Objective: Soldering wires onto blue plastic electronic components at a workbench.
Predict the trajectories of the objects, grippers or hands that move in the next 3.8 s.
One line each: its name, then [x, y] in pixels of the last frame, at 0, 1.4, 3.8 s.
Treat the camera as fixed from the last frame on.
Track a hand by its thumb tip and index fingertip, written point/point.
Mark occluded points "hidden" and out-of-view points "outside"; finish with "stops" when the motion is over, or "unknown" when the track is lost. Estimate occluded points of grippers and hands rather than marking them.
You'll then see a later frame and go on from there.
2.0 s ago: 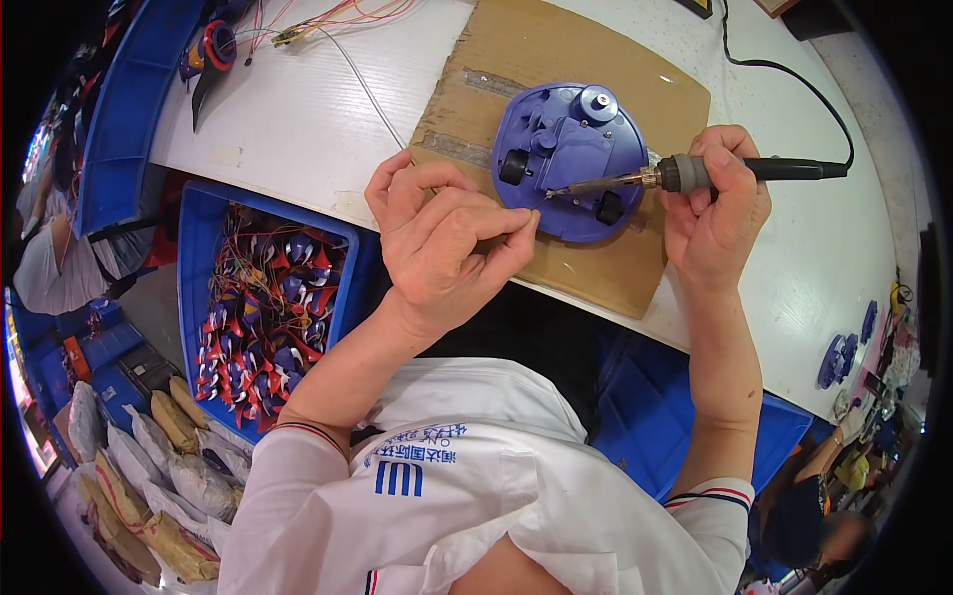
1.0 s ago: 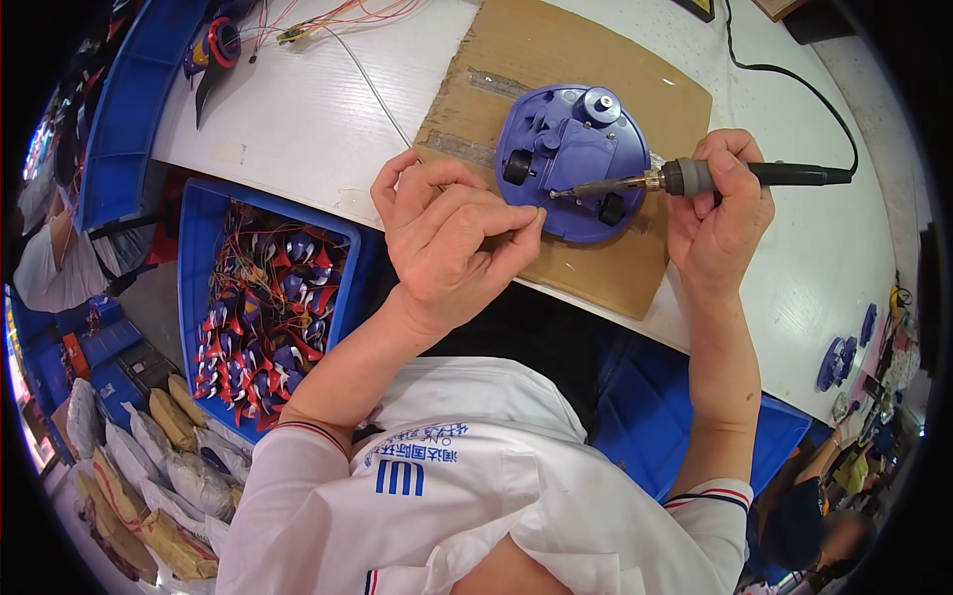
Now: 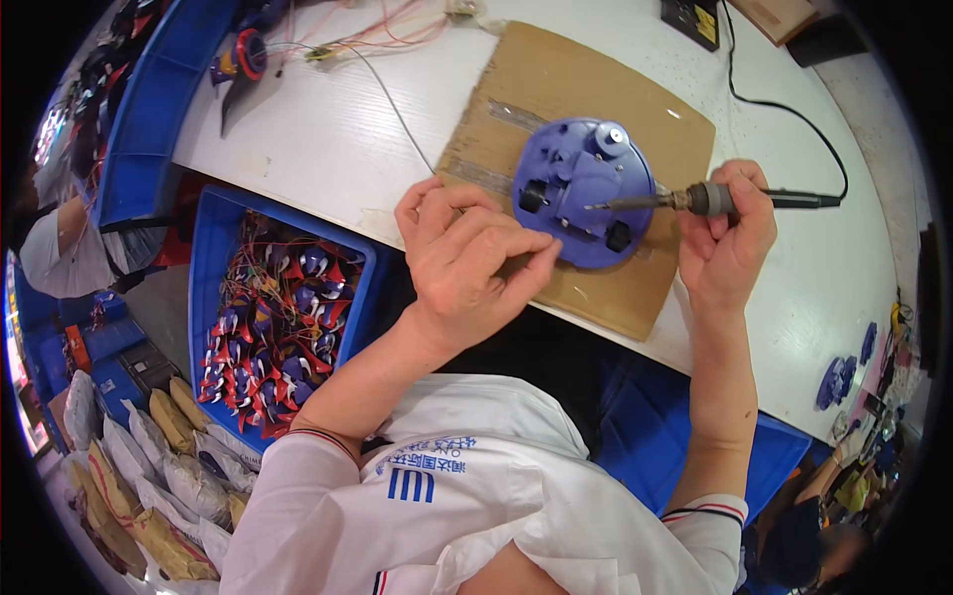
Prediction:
wire harness with circuit board and speaker: [350, 48] [361, 178] [355, 163]
left hand: [526, 229]/[526, 238] [380, 29]/[370, 31] [563, 191]/[570, 198]
right hand: [738, 177]/[724, 178] [755, 177]/[743, 181] [742, 167]/[728, 176]

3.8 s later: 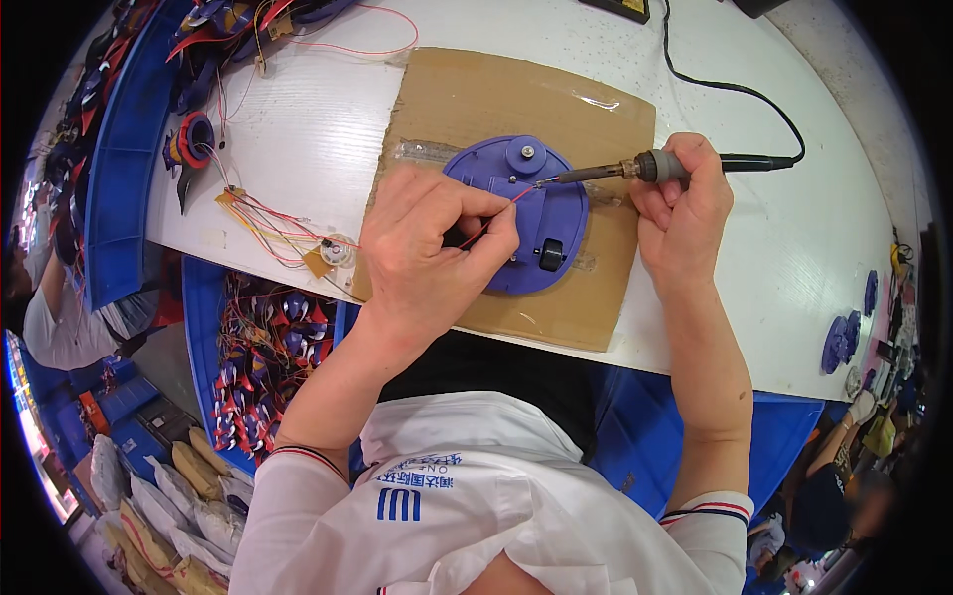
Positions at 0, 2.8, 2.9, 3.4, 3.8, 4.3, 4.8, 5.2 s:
soldering iron: [670, 165] [678, 165] [679, 165] [717, 155] [706, 155] [705, 151] [689, 165] [688, 179]
round blue plastic toy base: [521, 213] [521, 213] [521, 213] [521, 194] [365, 143] [349, 141] [179, 140] [140, 148]
red and blue toy shell: [189, 146] [189, 146] [189, 146] [189, 146] [189, 146] [314, 115] [170, 132] [117, 145]
wire harness with circuit board and speaker: [283, 234] [282, 234] [283, 233] [266, 243] [266, 243] [313, 281] [220, 229] [178, 203]
left hand: [487, 215]/[491, 223] [500, 222]/[500, 220] [503, 225]/[501, 219] [518, 235]/[483, 144] [300, 146]/[274, 126] [366, 118]/[288, 67] [209, 123]/[148, 120] [414, 30]/[421, 15]
right hand: [688, 143]/[673, 156] [693, 144]/[679, 152] [694, 144]/[679, 152] [731, 140]/[728, 157] [722, 137]/[720, 151] [717, 137]/[713, 150] [702, 139]/[695, 154] [686, 160]/[678, 169]

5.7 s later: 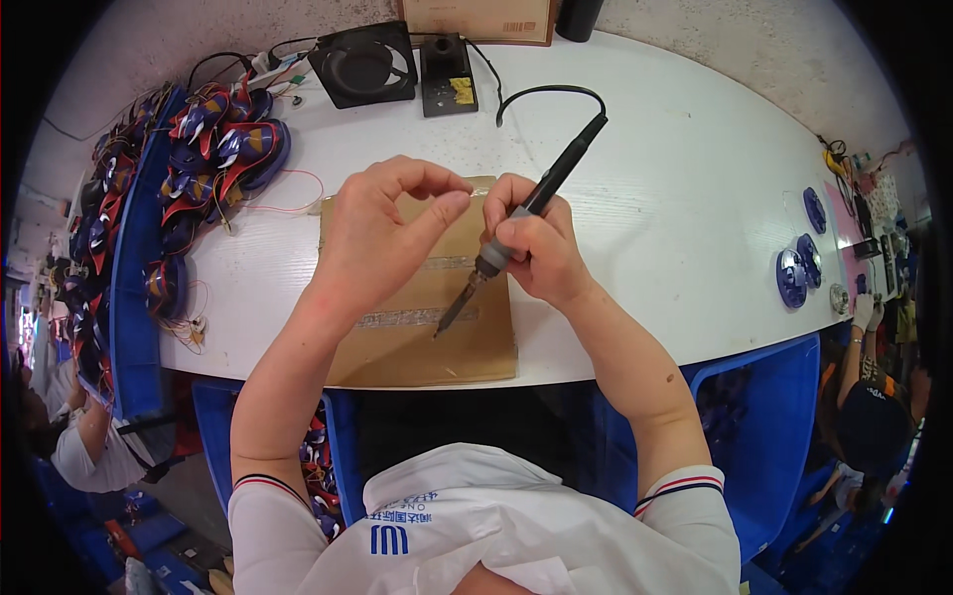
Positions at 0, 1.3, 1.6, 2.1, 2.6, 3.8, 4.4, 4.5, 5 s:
soldering iron: [514, 231] [518, 246] [514, 238] [491, 236] [555, 153] [548, 152] [577, 156] [589, 159] [581, 154]
round blue plastic toy base: [791, 278] [791, 278] [791, 278] [791, 278] [791, 278] [718, 289] [758, 371] [681, 381] [391, 298]
left hand: [455, 201]/[459, 199] [522, 214]/[525, 199] [513, 212]/[512, 204] [490, 212]/[491, 194] [749, 321]/[789, 289] [725, 317]/[745, 265] [731, 419]/[769, 372] [650, 439]/[697, 378] [420, 336]/[349, 271]
right hand: [505, 238]/[494, 227] [502, 269]/[481, 229] [493, 273]/[471, 239] [466, 255]/[452, 239] [531, 152]/[528, 156] [543, 156]/[536, 158] [565, 153]/[566, 158] [581, 151]/[583, 158] [589, 139]/[584, 147]

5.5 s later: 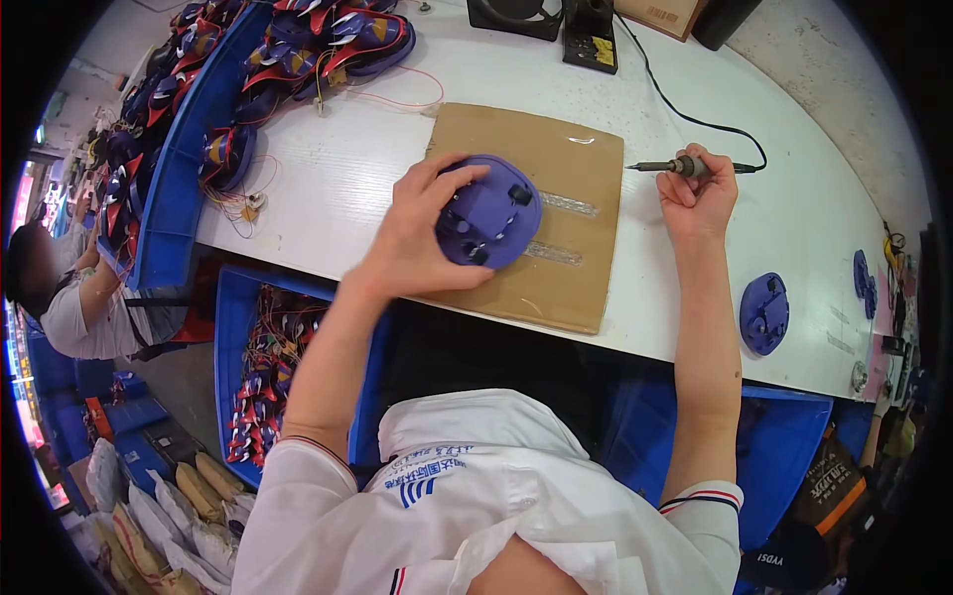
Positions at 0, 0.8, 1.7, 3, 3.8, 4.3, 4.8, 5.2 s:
soldering iron: [689, 165] [687, 168] [721, 165] [710, 165] [646, 183] [636, 189] [639, 193] [642, 194]
round blue plastic toy base: [485, 213] [512, 232] stops
red and blue toy shell: hidden hidden [282, 384] [272, 159] [287, 163] stops
wire harness with circuit board and speaker: hidden hidden hidden [377, 152] [398, 146] [386, 150] stops
left hand: [492, 275]/[483, 172] [498, 277]/[526, 185] [299, 391]/[272, 377] [281, 165]/[287, 110] [493, 193]/[508, 182] [506, 226]/[504, 226] [505, 231]/[504, 237] [508, 229]/[505, 238]
right hand: [703, 156]/[695, 154] [699, 157]/[690, 150] [726, 156]/[725, 157] [723, 159]/[714, 153] [660, 167]/[649, 172] [649, 171]/[637, 176] [654, 172]/[641, 177] [656, 172]/[645, 178]

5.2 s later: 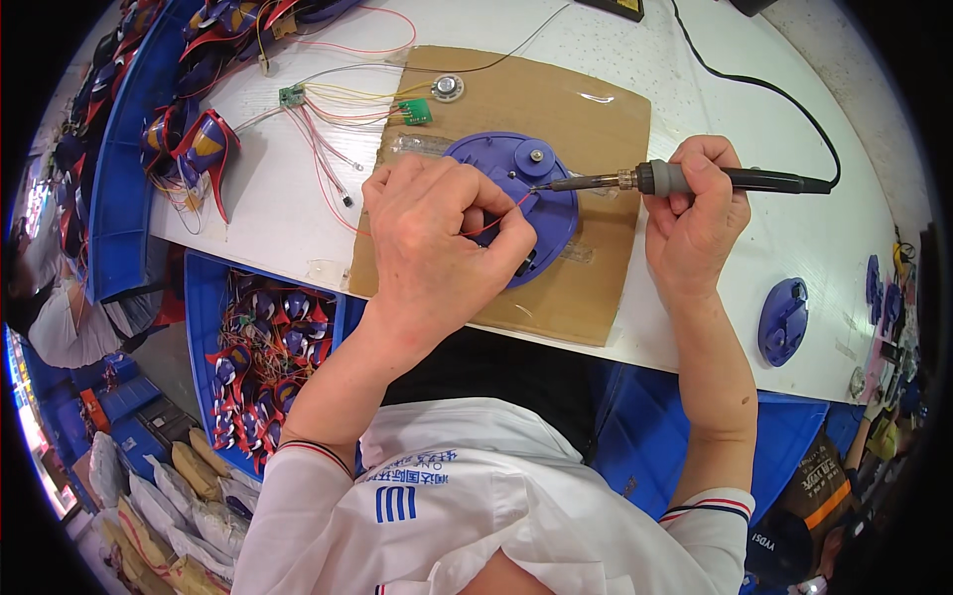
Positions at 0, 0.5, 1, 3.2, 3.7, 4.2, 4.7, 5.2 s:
soldering iron: [677, 178] [679, 183] [683, 185] [680, 178] [679, 178] [680, 177] [686, 175] [715, 167]
right hand: [698, 153]/[683, 159] [699, 159]/[685, 167] [702, 158]/[688, 165] [696, 151]/[684, 160] [700, 150]/[688, 161] [702, 150]/[688, 161] [711, 149]/[697, 160] [746, 149]/[726, 154]

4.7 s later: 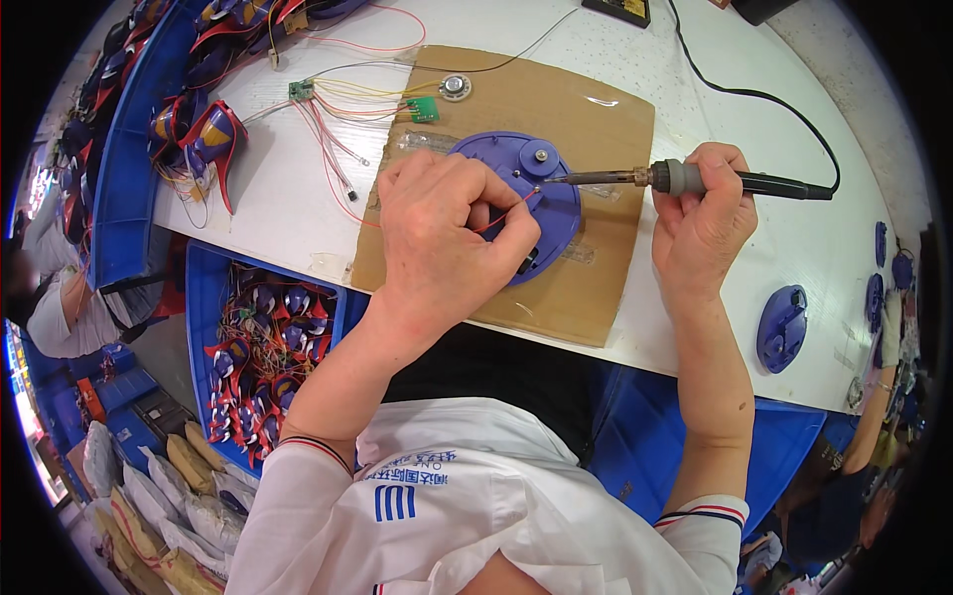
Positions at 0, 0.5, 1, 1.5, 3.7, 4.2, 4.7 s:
soldering iron: [688, 178] [716, 171] [718, 181] [662, 191] [618, 210] [623, 212] [626, 210]
wire harness with circuit board and speaker: [340, 110] [335, 105] [324, 97] [328, 124] stops
left hand: [502, 208]/[498, 225] [518, 117]/[513, 111] outside [443, 294]/[459, 280] [443, 248]/[438, 267] stops
right hand: [712, 153]/[698, 164] [747, 154]/[727, 159] [746, 156]/[724, 166] [688, 152]/[670, 167] [634, 178]/[626, 185] [633, 182]/[625, 189] [640, 178]/[631, 184]

